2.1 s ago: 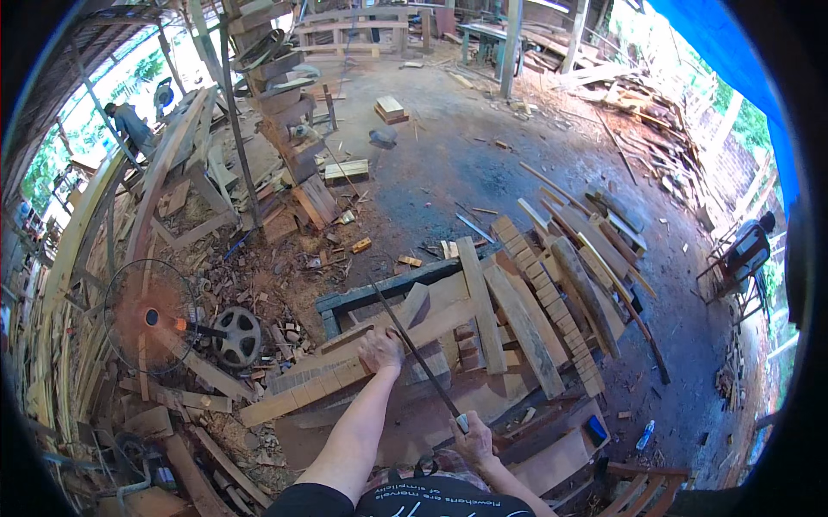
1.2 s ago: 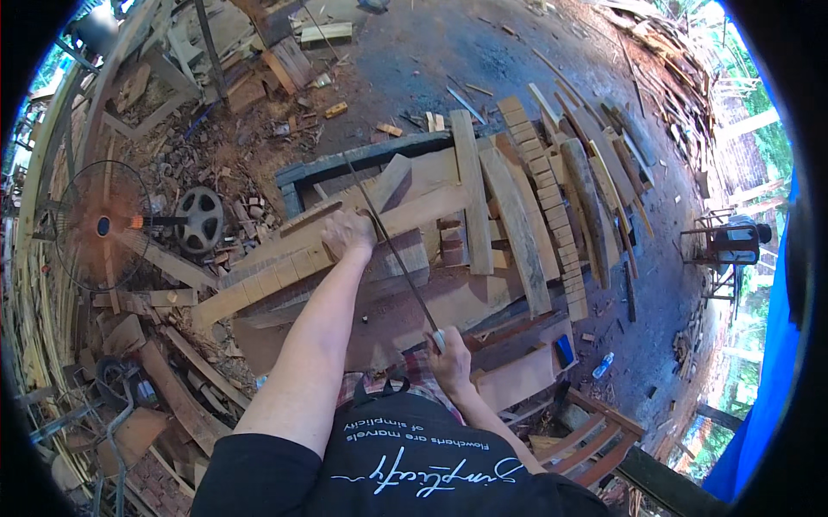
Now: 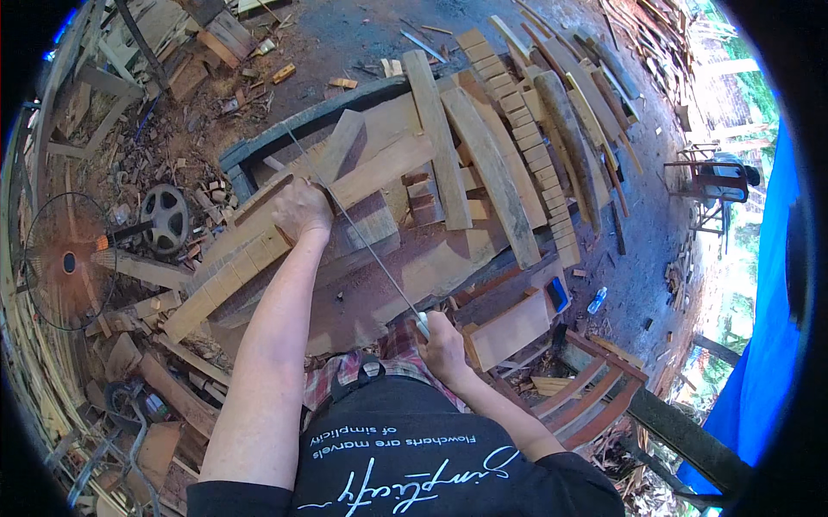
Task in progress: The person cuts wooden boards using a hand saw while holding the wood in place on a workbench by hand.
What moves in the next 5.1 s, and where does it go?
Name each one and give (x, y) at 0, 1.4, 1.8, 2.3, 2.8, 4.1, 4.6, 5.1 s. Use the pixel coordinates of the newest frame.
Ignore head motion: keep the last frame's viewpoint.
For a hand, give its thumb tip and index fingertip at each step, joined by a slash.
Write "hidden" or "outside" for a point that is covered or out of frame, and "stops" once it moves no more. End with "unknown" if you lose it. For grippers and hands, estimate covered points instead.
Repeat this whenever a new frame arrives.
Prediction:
hand saw with white and black handle: (361, 238) (328, 202) (324, 180) (327, 187) (324, 183) (332, 204) (327, 181) (328, 186)
right hand: (412, 330)/(420, 314) (365, 266)/(375, 253) (362, 255)/(376, 245) (366, 247)/(378, 238) (358, 246)/(375, 237) (357, 241)/(373, 233) (372, 253)/(388, 245) (372, 256)/(388, 246)

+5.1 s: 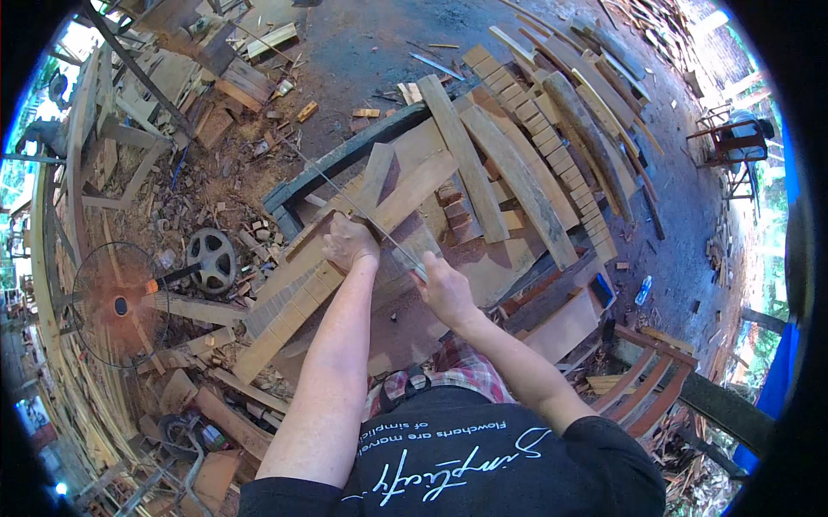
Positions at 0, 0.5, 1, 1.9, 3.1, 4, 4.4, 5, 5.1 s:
hand saw with white and black handle: (365, 218) (363, 219) (360, 220) (360, 213) (369, 213) (354, 194) stops
right hand: (415, 278)/(429, 267) (413, 280)/(427, 266) (411, 281)/(423, 269) (415, 277)/(429, 267) (404, 259)/(418, 249) stops

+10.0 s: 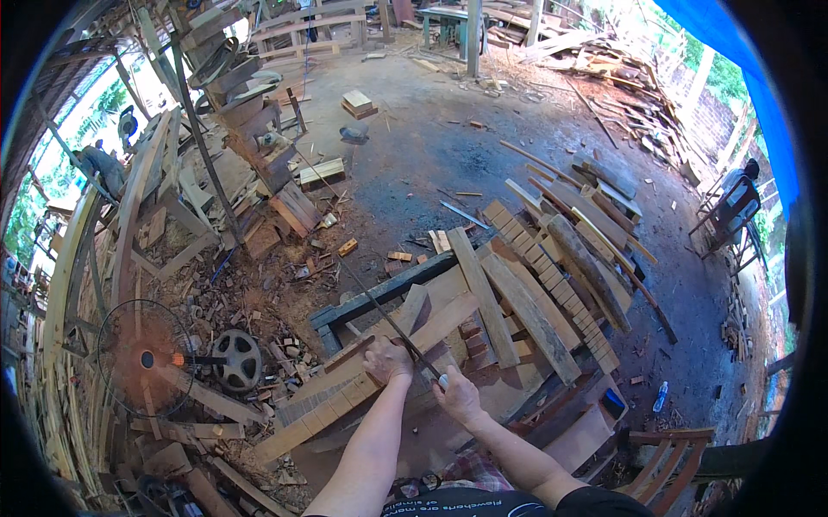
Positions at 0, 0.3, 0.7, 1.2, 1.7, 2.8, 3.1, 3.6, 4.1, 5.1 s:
hand saw with white and black handle: (395, 327) (396, 325) (393, 324) (404, 340) (405, 339) (406, 344) stops

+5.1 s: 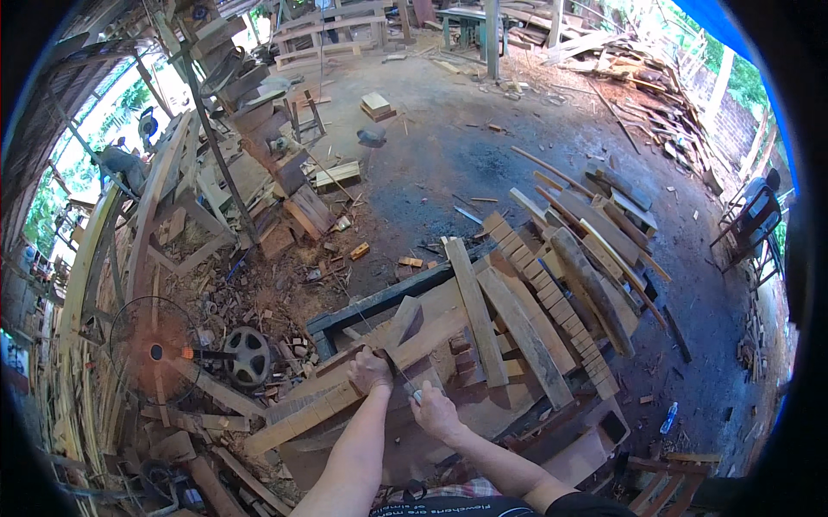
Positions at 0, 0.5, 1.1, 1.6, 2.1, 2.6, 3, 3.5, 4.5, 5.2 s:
hand saw with white and black handle: (389, 358) (391, 359) (393, 359) (392, 359) (396, 357) (393, 331) (396, 345) (395, 348) (403, 368) (395, 349)

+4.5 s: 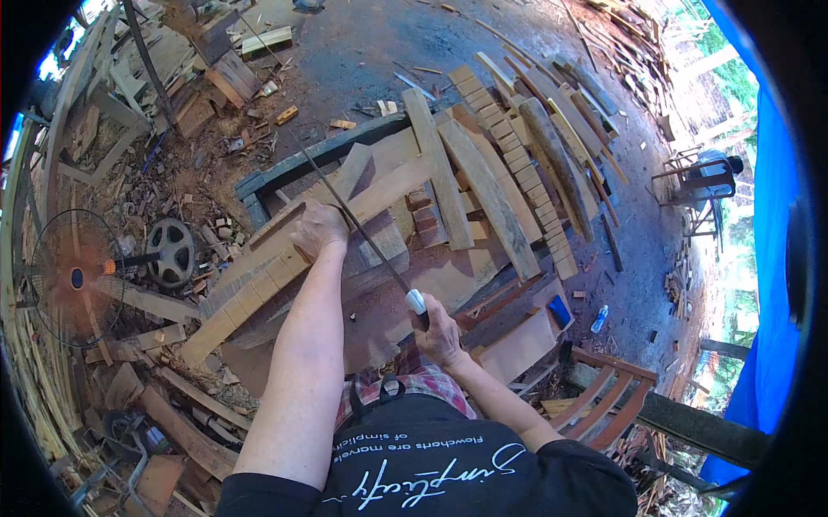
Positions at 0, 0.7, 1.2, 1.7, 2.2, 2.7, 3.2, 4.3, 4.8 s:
hand saw with white and black handle: (357, 226) (348, 203) (352, 204) (352, 200) (350, 204) (438, 278) (463, 247) (437, 221) (437, 218)
long wooden board with saw cuts: (303, 249) (307, 250) (310, 251) (311, 250) (310, 250) (302, 250) (298, 253) (309, 270) (308, 269)
left hand: (319, 207)/(319, 212) (324, 206)/(323, 209) (327, 207)/(326, 210) (330, 206)/(327, 208) (324, 205)/(322, 208) (329, 202)/(320, 198) (366, 219)/(363, 209) (349, 242)/(343, 237) (356, 241)/(346, 228)
right hand: (411, 316)/(421, 290) (397, 290)/(405, 270) (403, 284)/(411, 266) (405, 286)/(412, 267) (397, 281)/(405, 262) (486, 376)/(498, 361) (495, 354)/(505, 343) (483, 325)/(495, 314) (481, 323)/(492, 312)

